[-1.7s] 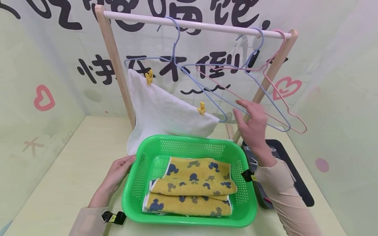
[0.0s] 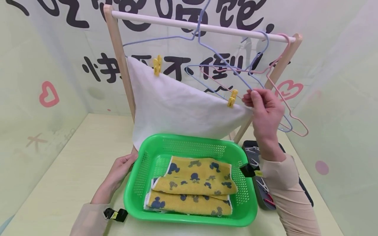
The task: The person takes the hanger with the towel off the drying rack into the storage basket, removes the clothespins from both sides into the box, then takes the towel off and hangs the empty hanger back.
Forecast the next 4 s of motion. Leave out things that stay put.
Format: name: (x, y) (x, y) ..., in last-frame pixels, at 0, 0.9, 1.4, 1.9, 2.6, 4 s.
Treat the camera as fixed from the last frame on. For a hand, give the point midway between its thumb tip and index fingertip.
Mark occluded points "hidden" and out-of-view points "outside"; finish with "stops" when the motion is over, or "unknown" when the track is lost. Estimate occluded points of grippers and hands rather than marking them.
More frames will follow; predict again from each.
blue wire hanger: (195, 56) (242, 21) (372, 38) outside (209, 107) (188, 149)
white towel: (177, 108) (201, 98) (214, 91) (225, 94) (191, 159) (187, 177)
yellow clothespin: (233, 99) (297, 87) (342, 85) (361, 84) (251, 147) (228, 176)
yellow clothespin: (158, 66) (178, 34) (197, 16) (211, 11) (166, 125) (157, 173)
left hand: (136, 156) (137, 156) (135, 155) (136, 155) (135, 155) (124, 165)
right hand: (244, 90) (322, 74) (367, 73) outside (257, 137) (227, 166)

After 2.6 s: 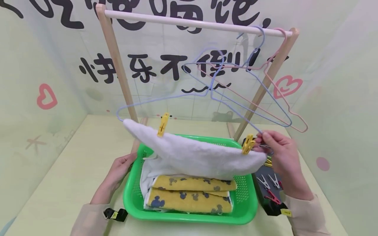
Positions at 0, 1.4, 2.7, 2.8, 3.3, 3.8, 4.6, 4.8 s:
blue wire hanger: (206, 105) (187, 147) stops
white towel: (189, 157) (188, 175) stops
yellow clothespin: (249, 145) (227, 173) (235, 160) (240, 158) (275, 170) (282, 188) (281, 190) (283, 195)
yellow clothespin: (163, 125) (156, 171) stops
left hand: (134, 154) (122, 165) stops
right hand: (254, 134) (226, 164) (232, 158) (238, 155) (269, 166) (274, 189) (275, 192) (273, 183)

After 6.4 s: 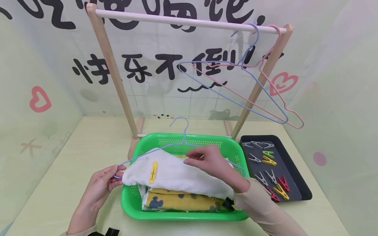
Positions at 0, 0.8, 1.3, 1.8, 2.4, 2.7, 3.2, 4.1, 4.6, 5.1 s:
yellow clothespin: (154, 172) (153, 173) (153, 173) (168, 160) (207, 151) (231, 152) (263, 157) (280, 167) (279, 167) (277, 169)
right hand: (180, 160) (151, 166) (149, 167) (164, 155) (203, 147) (228, 148) (259, 153) (275, 166) (272, 169) (271, 171)

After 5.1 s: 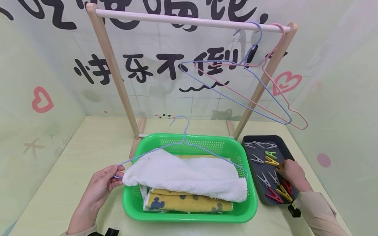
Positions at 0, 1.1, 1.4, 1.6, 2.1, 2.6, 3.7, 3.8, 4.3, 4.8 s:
blue wire hanger: (185, 145) (183, 140) (178, 138) (174, 134) (169, 131) (174, 133) (169, 130) (167, 129) (167, 128) (168, 125)
left hand: (116, 167) (116, 166) (115, 163) (112, 161) (102, 158) (107, 158) (105, 154) stops
right hand: (274, 172) (232, 174) (233, 178) (232, 185) (233, 200) (223, 164) (227, 205) (229, 207) (216, 167) (201, 182)

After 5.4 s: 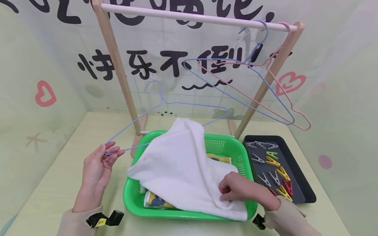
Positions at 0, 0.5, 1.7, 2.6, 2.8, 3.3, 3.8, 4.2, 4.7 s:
blue wire hanger: (165, 113) (164, 111) (181, 129) (190, 132) (199, 118) (230, 75) (235, 71) (229, 76) hidden
white towel: (184, 172) (186, 172) (190, 181) stops
left hand: (104, 143) (102, 141) (113, 149) (121, 148) (120, 148) (128, 148) (134, 148) (135, 149) unknown
right hand: (219, 197) (220, 200) (240, 142) (242, 146) (252, 139) (274, 114) (276, 106) (269, 110) unknown

